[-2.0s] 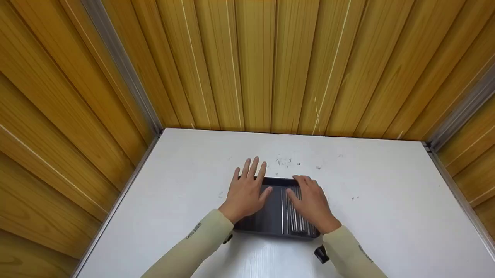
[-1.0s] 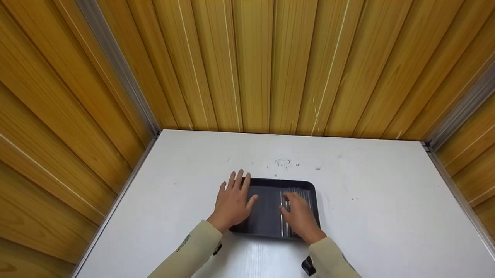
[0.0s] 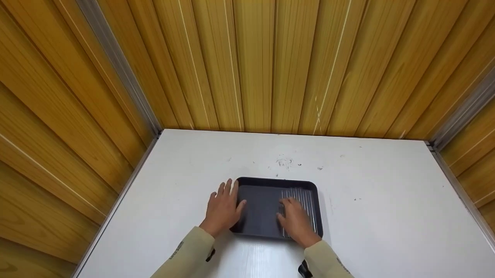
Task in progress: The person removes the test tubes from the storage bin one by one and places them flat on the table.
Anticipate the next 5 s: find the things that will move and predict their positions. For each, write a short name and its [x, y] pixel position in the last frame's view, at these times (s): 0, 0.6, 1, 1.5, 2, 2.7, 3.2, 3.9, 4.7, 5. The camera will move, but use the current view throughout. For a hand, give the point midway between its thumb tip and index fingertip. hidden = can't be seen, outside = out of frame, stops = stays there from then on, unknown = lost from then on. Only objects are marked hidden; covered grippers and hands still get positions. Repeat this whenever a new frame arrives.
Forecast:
clear glass test tube: [283, 212] [280, 212] [276, 211] [275, 211] [277, 207] [286, 204] [296, 201] [313, 200] [322, 203] [324, 205]
left hand: [245, 194] [240, 199] [243, 202] [245, 203] stops
right hand: [282, 210] [280, 211] [277, 212] [275, 212] [276, 208] [285, 205] [294, 200] [310, 198] [320, 200] [323, 200]

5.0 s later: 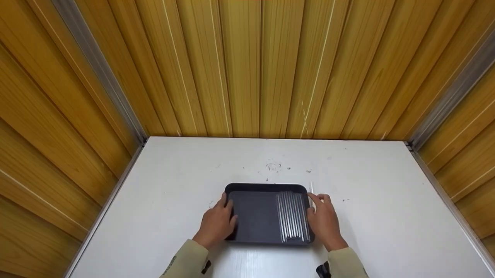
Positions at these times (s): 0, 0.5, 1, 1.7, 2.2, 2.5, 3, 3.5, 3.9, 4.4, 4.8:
clear glass test tube: [315, 207] [318, 210] [318, 215] stops
right hand: [313, 202] [317, 204] [320, 206] [321, 209] [319, 204] [315, 201] [306, 200] [294, 205] [284, 210] [277, 214] [273, 218]

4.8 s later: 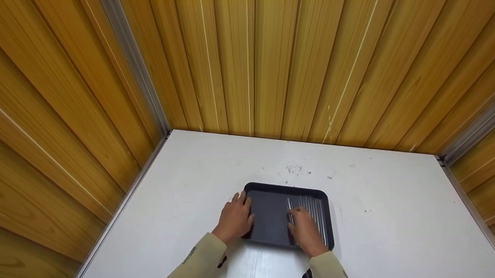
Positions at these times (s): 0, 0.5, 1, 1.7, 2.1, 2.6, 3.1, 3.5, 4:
clear glass test tube: [293, 219] [293, 219] [299, 216] [315, 214] [325, 216] [333, 218] [334, 219] [337, 220] [337, 222]
right hand: [292, 221] [292, 220] [298, 215] [315, 215] [324, 215] [335, 213] [338, 213] [341, 215] [342, 217]

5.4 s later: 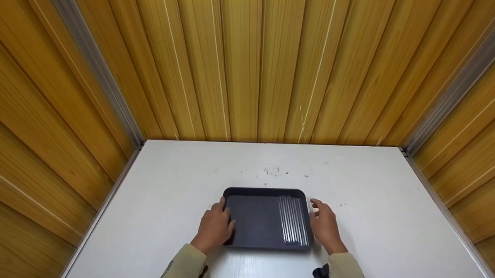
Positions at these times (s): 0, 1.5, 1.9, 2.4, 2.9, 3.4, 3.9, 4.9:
clear glass test tube: [283, 220] [283, 220] [282, 219] [278, 217] [276, 216] [279, 216] [291, 214] [312, 213]
right hand: [315, 208] [288, 212] [283, 213] [278, 217] [277, 219] [280, 218] [292, 216] [313, 213]

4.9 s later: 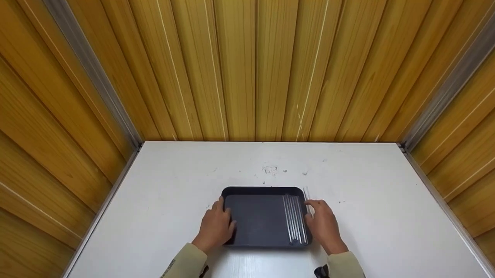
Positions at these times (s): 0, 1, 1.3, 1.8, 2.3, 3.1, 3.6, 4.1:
clear glass test tube: [310, 211] [316, 213] [318, 215] stops
right hand: [311, 210] [318, 212] [320, 214] [321, 216] [321, 214] [307, 207] [292, 214] [290, 218]

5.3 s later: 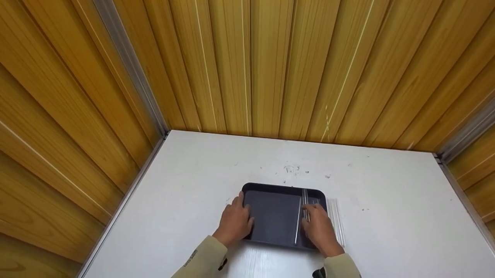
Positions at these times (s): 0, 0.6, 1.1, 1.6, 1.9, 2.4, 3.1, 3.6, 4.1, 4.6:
clear glass test tube: [307, 213] [311, 214] [315, 213] [318, 213] [322, 213] [328, 214] [338, 217] [342, 220] [344, 222] [345, 223]
right hand: [306, 215] [310, 215] [313, 214] [318, 213] [322, 213] [330, 215] [340, 218] [343, 221] [347, 224] [348, 229]

